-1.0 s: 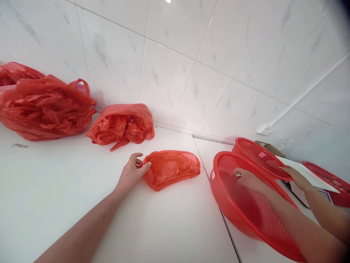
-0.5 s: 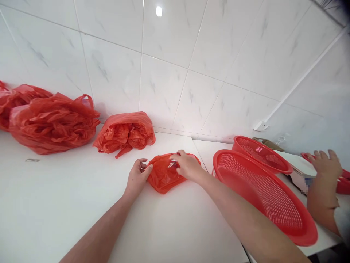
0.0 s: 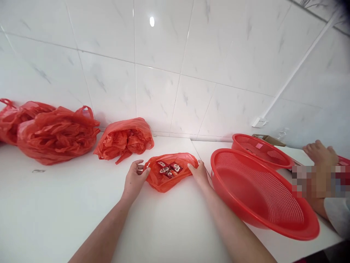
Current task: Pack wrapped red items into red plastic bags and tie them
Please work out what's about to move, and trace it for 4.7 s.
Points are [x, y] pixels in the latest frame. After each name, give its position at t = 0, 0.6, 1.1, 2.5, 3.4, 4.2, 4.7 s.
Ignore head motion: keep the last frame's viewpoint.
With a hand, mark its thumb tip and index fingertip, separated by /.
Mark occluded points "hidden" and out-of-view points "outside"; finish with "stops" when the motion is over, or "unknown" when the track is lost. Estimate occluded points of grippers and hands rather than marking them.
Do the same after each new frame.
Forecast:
small red plastic bag: [171, 172] [181, 161] [175, 165] [170, 179] [166, 186] [173, 188] [175, 189]
left hand: [150, 168]/[144, 162] [143, 115]/[137, 108] [148, 120]/[141, 111] unknown
right hand: [190, 165]/[195, 160] [219, 146]/[220, 142] [224, 156]/[223, 152] [191, 157]/[190, 165] [165, 170]/[160, 163] [178, 165]/[175, 169] [176, 171]/[172, 168]

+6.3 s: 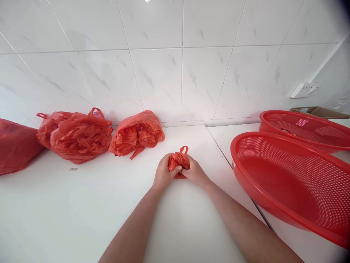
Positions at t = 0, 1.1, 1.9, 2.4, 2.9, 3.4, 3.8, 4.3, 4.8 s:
small red plastic bag: [178, 162] [185, 163] [173, 165] [130, 174] [68, 187] [74, 185] stops
small red plastic bag: hidden hidden hidden hidden hidden hidden hidden [144, 145] [170, 145]
left hand: [178, 165]/[177, 159] [159, 159]/[162, 160] [168, 165]/[172, 156] unknown
right hand: [181, 168]/[177, 161] [203, 150]/[202, 148] [180, 162]/[179, 155] [178, 169]/[177, 163] [180, 171]/[176, 167] [180, 172]/[176, 171] [162, 167]/[156, 158] [147, 149]/[145, 142] [176, 145]/[171, 143]

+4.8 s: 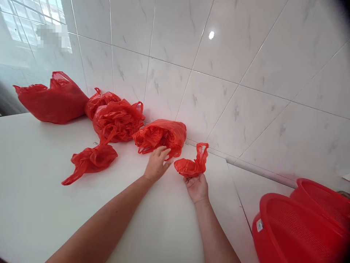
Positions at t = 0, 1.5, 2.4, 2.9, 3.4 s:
small red plastic bag: [191, 164] [190, 206] [193, 183] [188, 194] [189, 186]
left hand: [172, 161]/[172, 151] [167, 170]/[166, 163] [168, 174]/[175, 158] [174, 179]/[180, 176] [170, 166]/[171, 165]
right hand: [198, 168]/[193, 163] [202, 193]/[200, 179] [222, 189]/[220, 187] [209, 185]/[213, 181] [190, 192]/[189, 188]

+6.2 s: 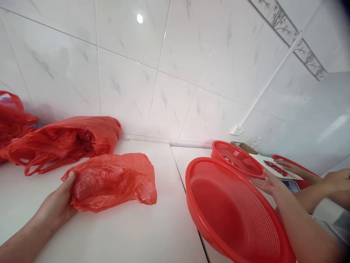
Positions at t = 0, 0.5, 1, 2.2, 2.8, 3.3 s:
small red plastic bag: [112, 181] [114, 182] [116, 194] [110, 213] [111, 215] [101, 223]
handful of red and gold wrapped candies: hidden hidden [177, 141] [145, 160] [145, 160] [156, 178]
red plastic colander basket: [236, 213] [236, 213] [236, 213] [237, 204] [231, 159] [231, 159]
red plastic colander basket: [238, 161] [226, 145] [183, 141] [154, 155] [154, 155] [171, 175]
left hand: [78, 174]/[91, 170] [81, 173]/[93, 171] [85, 176]/[97, 173] [86, 177]/[97, 179] [86, 177]/[97, 179] [77, 174]/[90, 177]
right hand: [259, 170]/[258, 172] [244, 152]/[246, 152] [210, 146]/[214, 147] [238, 237]/[212, 220] [177, 182]/[171, 168] [201, 212]/[184, 200]

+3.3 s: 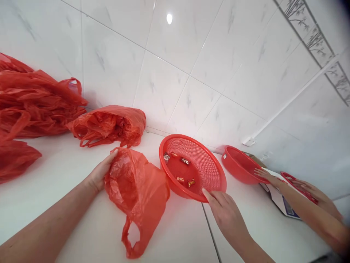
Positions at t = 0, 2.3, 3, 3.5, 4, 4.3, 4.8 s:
small red plastic bag: [137, 194] [152, 168] [153, 168] [151, 167] [151, 167] [151, 167] [157, 168]
handful of red and gold wrapped candies: [180, 168] [211, 186] [204, 191] [231, 205] [234, 217] [224, 209] [221, 189]
red plastic colander basket: [192, 168] [234, 214] stops
left hand: [122, 153]/[129, 157] [136, 161]/[139, 156] [136, 161]/[139, 154] [135, 159]/[139, 154] [135, 160]/[139, 154] [135, 160]/[139, 154] [136, 162]/[142, 159]
right hand: [216, 203]/[203, 190] [212, 187]/[212, 182] [195, 193]/[198, 188] [236, 208]/[230, 206] [237, 228]/[234, 226] [228, 220]/[225, 219] [223, 194]/[222, 195]

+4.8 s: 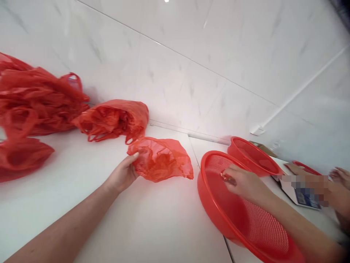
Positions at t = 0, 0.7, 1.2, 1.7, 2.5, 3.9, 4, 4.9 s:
small red plastic bag: [161, 159] [152, 161] [159, 160] [159, 160] [174, 152] [180, 174] [173, 160] [165, 160]
handful of red and gold wrapped candies: [227, 178] [161, 155] [158, 157] [158, 157] hidden hidden hidden hidden
red plastic colander basket: [246, 208] [246, 208] [248, 200] [248, 198] stops
left hand: [140, 154]/[145, 151] [141, 162]/[148, 156] [139, 159]/[143, 153] [139, 158]/[143, 153] [140, 126]/[136, 119] [168, 163]/[169, 157] [163, 146]/[164, 146] [158, 152]/[158, 152]
right hand: [229, 183]/[227, 184] [169, 161]/[158, 153] [233, 226]/[221, 200] unknown

